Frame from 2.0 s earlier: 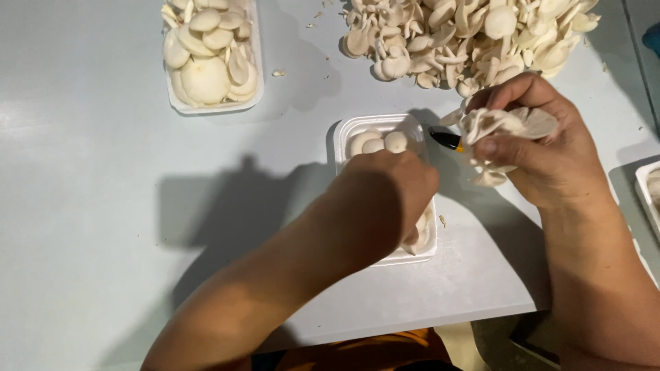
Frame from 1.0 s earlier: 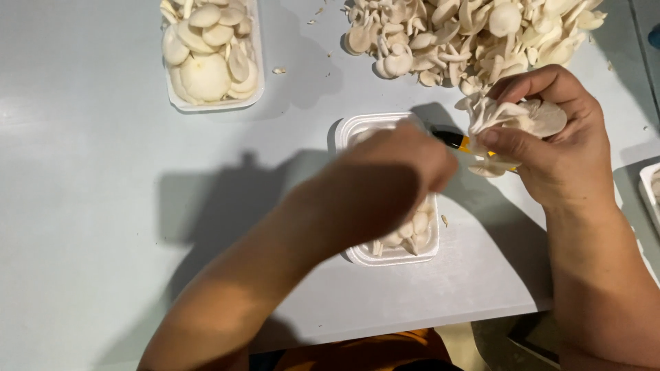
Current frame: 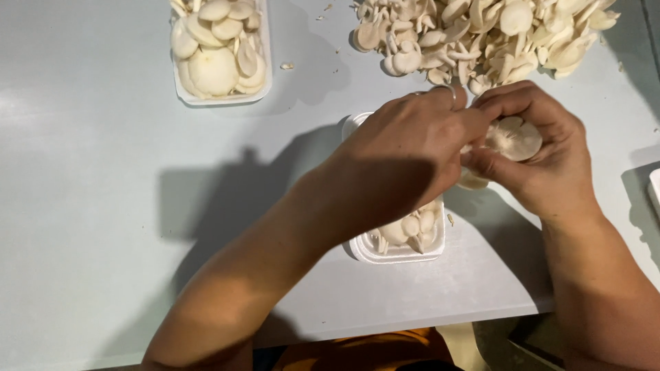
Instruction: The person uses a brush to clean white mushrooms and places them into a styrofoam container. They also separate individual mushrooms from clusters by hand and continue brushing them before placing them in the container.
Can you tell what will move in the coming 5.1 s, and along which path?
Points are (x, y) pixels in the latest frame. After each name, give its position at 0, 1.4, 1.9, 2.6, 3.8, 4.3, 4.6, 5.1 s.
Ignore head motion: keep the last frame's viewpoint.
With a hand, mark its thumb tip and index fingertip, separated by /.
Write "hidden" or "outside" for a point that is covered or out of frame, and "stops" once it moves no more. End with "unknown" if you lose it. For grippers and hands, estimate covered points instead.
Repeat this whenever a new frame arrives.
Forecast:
white oyster mushroom cluster: (502, 142) (491, 129) (488, 127) (511, 107) (533, 96) (514, 123) (500, 122) (509, 111)
left hand: (449, 151)/(483, 139) (459, 123)/(469, 105) (451, 112)/(451, 100) (486, 112)/(479, 98) (438, 155)/(413, 145) (488, 173)/(524, 121) (462, 152)/(488, 133) (415, 166)/(393, 170)
right hand: (462, 155)/(483, 120) (521, 150)/(523, 69) (491, 163)/(491, 99) (490, 144)/(507, 100) (546, 111)/(534, 82) (524, 158)/(498, 113) (499, 157)/(489, 119) (512, 142)/(503, 99)

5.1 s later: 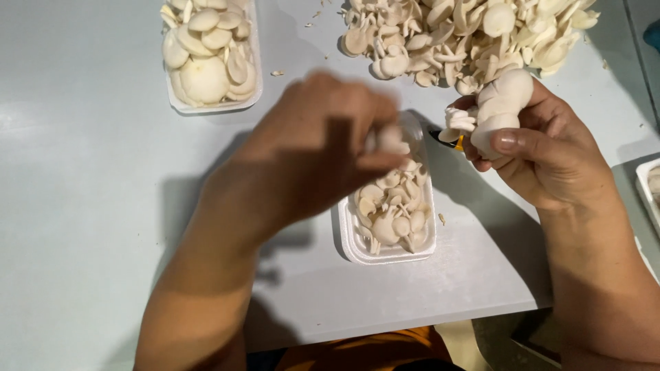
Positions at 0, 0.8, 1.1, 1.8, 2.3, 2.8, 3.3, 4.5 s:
white oyster mushroom cluster: (493, 111) (480, 120) (488, 102) (485, 128) (492, 109) (491, 114) (481, 117) (495, 105)
left hand: (403, 167)/(381, 172) (416, 196)/(353, 163) (462, 159)/(489, 119) (468, 175)/(494, 152) (455, 162)/(415, 157) (414, 185)/(414, 143) (462, 167)/(495, 126) (418, 193)/(415, 203)
right hand: (497, 141)/(488, 100) (486, 152)/(469, 106) (500, 129)/(481, 116) (487, 130)/(475, 120) (487, 131)/(478, 111) (490, 128)/(477, 110) (502, 124)/(481, 126) (520, 103)/(491, 78)

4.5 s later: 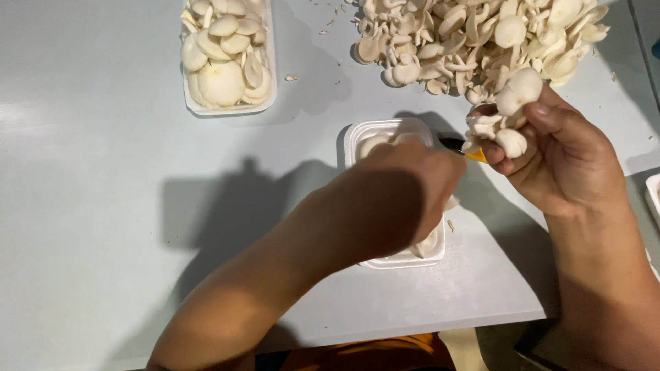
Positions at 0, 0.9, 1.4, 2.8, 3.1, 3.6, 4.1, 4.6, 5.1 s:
white oyster mushroom cluster: (505, 115) (472, 133) (470, 147) (510, 123) (503, 129) (480, 155) (481, 155) (482, 162) (477, 157)
left hand: (428, 199)/(425, 209) (469, 136)/(457, 136) (470, 171)/(470, 153) (377, 191)/(386, 199) (359, 195)/(371, 205) (465, 182)/(467, 149) (461, 160)/(472, 157) (466, 170)/(482, 158) (443, 175)/(468, 163)
right hand: (530, 113)/(501, 88) (478, 159)/(473, 137) (477, 160)/(470, 139) (521, 116)/(523, 111) (515, 122)/(517, 116) (476, 166)/(477, 146) (480, 168)/(485, 136) (480, 168)/(478, 139) (473, 168)/(472, 138)

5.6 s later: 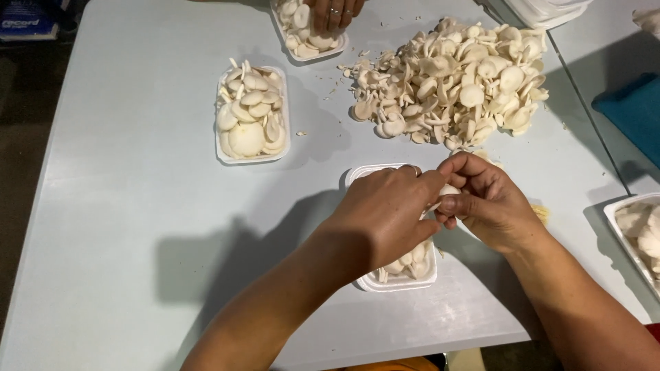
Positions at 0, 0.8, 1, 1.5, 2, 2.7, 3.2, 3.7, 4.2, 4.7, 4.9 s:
white oyster mushroom cluster: (447, 193) (440, 197) (443, 193) (448, 182) (452, 180) (464, 176) (462, 186) (471, 158) (440, 177) (461, 181) (437, 226)
small white mushroom piece: hidden hidden hidden hidden hidden hidden hidden hidden hidden (409, 132) (388, 142)
left hand: (428, 226)/(432, 209) (415, 226)/(419, 220) (413, 208)/(422, 211) (392, 179)/(396, 192) (434, 228)/(408, 214) (415, 185)/(457, 163) (428, 180)/(443, 164) (320, 184)/(305, 170) (429, 191)/(448, 180) (413, 141)/(417, 139) (396, 147)/(397, 152)
right hand: (444, 205)/(441, 176) (437, 206)/(433, 180) (442, 202)/(440, 175) (458, 185)/(458, 171) (463, 174)/(457, 166) (457, 196)/(462, 163) (455, 198)/(464, 178) (474, 157)/(474, 150) (451, 196)/(434, 174) (461, 180)/(450, 176) (439, 237)/(414, 227)

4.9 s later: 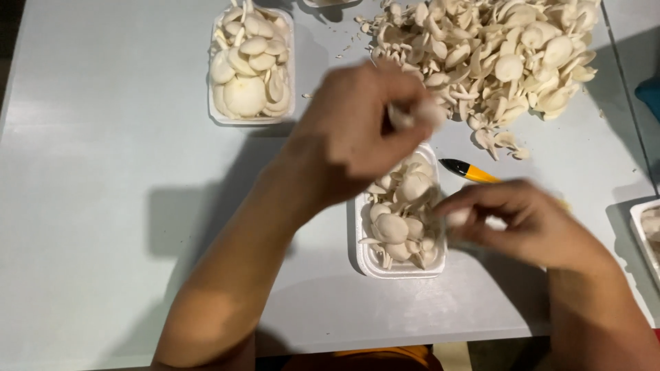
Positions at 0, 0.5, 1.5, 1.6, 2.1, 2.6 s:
white oyster mushroom cluster: (459, 216) (447, 213) (426, 208) (418, 201) stops
small white mushroom piece: (423, 115) (440, 192) hidden hidden hidden (379, 213)
left hand: (435, 122)/(434, 129) (415, 190)/(435, 204) (397, 209)/(399, 196) (391, 206)/(389, 188) (379, 207)/(366, 184) (398, 119)/(385, 111)
right hand: (459, 229)/(433, 216) (448, 251)/(450, 219) (419, 219)/(425, 205) (421, 212)/(437, 194) (469, 176)/(470, 175) (472, 134)/(476, 111)

